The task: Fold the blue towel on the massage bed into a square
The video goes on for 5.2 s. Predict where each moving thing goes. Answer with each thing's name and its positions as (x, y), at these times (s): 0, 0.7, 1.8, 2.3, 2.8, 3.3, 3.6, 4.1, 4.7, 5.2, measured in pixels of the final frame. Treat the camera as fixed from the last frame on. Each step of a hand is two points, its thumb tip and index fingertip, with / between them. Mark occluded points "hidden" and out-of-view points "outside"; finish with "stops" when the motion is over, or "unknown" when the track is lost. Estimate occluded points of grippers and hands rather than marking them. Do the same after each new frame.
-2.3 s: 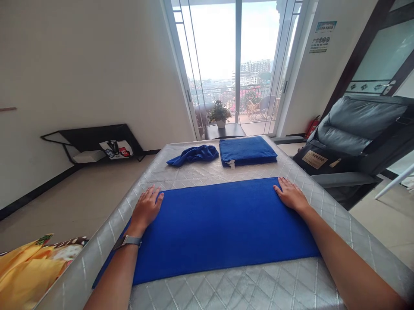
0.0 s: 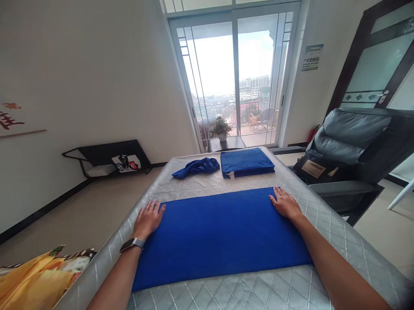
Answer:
left hand: (164, 209)/(159, 202) (196, 207)/(196, 199) (162, 212)/(161, 203) (161, 212)/(160, 204) (162, 211)/(161, 203) (162, 212)/(160, 204) (160, 212)/(158, 205) (156, 212)/(154, 206) (226, 208)/(222, 197) (173, 211)/(170, 203)

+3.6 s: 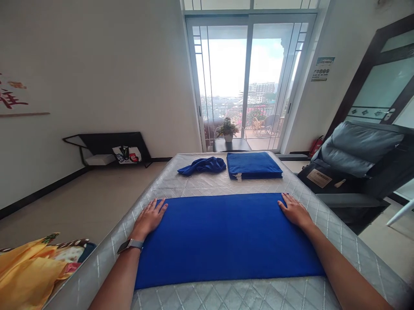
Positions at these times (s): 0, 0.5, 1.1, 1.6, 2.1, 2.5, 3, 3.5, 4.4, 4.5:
left hand: (164, 208)/(163, 199) (161, 207)/(158, 200) (235, 210)/(230, 198) (178, 208)/(175, 199) (158, 207)/(152, 200) (232, 218)/(228, 203) (175, 218)/(165, 208) (200, 214)/(197, 199) (148, 233)/(139, 221) (153, 230)/(143, 218)

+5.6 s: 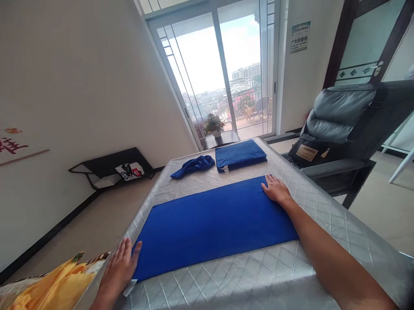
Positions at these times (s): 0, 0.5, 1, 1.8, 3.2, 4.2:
blue towel with white tag: (213, 223) (213, 223) (213, 223) (208, 226) (200, 227) (191, 231)
left hand: (139, 244)/(133, 236) (292, 248)/(287, 239) (303, 233)/(297, 226) (308, 232)/(305, 235) (298, 221)/(295, 224) (125, 276)/(126, 282)
right hand: (262, 183)/(266, 176) (262, 183)/(266, 175) (270, 178)/(271, 173) (270, 174)/(272, 175) (266, 167)/(268, 169) (155, 204)/(153, 204)

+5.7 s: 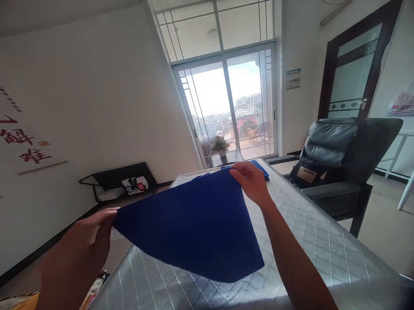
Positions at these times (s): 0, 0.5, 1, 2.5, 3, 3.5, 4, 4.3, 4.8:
blue towel with white tag: (197, 222) (194, 219) (194, 220) (214, 218) (212, 236) (212, 237) (200, 258) (203, 274) (206, 188)
right hand: (230, 170)/(230, 169) (241, 169)/(241, 168) (243, 166)/(243, 164) (214, 160)/(211, 157) (246, 262)/(243, 264) (257, 268)/(254, 273) (273, 248)/(268, 239) (274, 227)/(270, 219) (246, 177)/(248, 176)

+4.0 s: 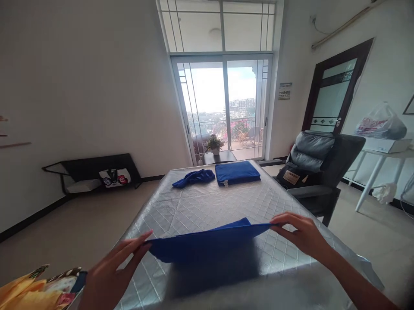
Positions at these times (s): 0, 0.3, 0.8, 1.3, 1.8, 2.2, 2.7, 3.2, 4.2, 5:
blue towel with white tag: (208, 241) (213, 253) (209, 181) (218, 211) (218, 214) (217, 217) stops
left hand: (149, 249)/(152, 234) (146, 218)/(151, 214) (167, 178)/(168, 177) (189, 236)/(188, 237) (189, 239)/(186, 239) (186, 246)/(183, 246) (185, 247)/(184, 250) (189, 244)/(190, 242) unknown
right hand: (274, 230)/(269, 223) (278, 211)/(273, 206) (250, 173)/(250, 173) (254, 227)/(252, 229) (258, 229)/(254, 229) (259, 234)/(255, 235) (243, 219)/(241, 215) (241, 223)/(242, 212) (240, 224)/(242, 213) (236, 210)/(239, 202)

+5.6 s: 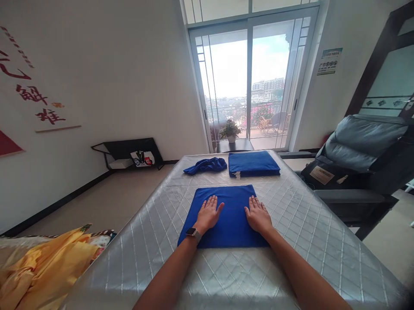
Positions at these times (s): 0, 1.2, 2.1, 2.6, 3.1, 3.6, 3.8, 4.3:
left hand: (223, 206)/(217, 198) (202, 206)/(195, 199) (229, 193)/(224, 188) (210, 194)/(203, 189) (210, 194)/(203, 188) (210, 194)/(202, 188) (211, 192)/(201, 187) (248, 193)/(246, 188)
right hand: (246, 207)/(250, 198) (243, 193)/(247, 186) (244, 193)/(247, 186) (244, 193)/(247, 186) (243, 193)/(248, 186) (243, 193)/(248, 185) (243, 192)/(248, 185) (246, 194)/(248, 186)

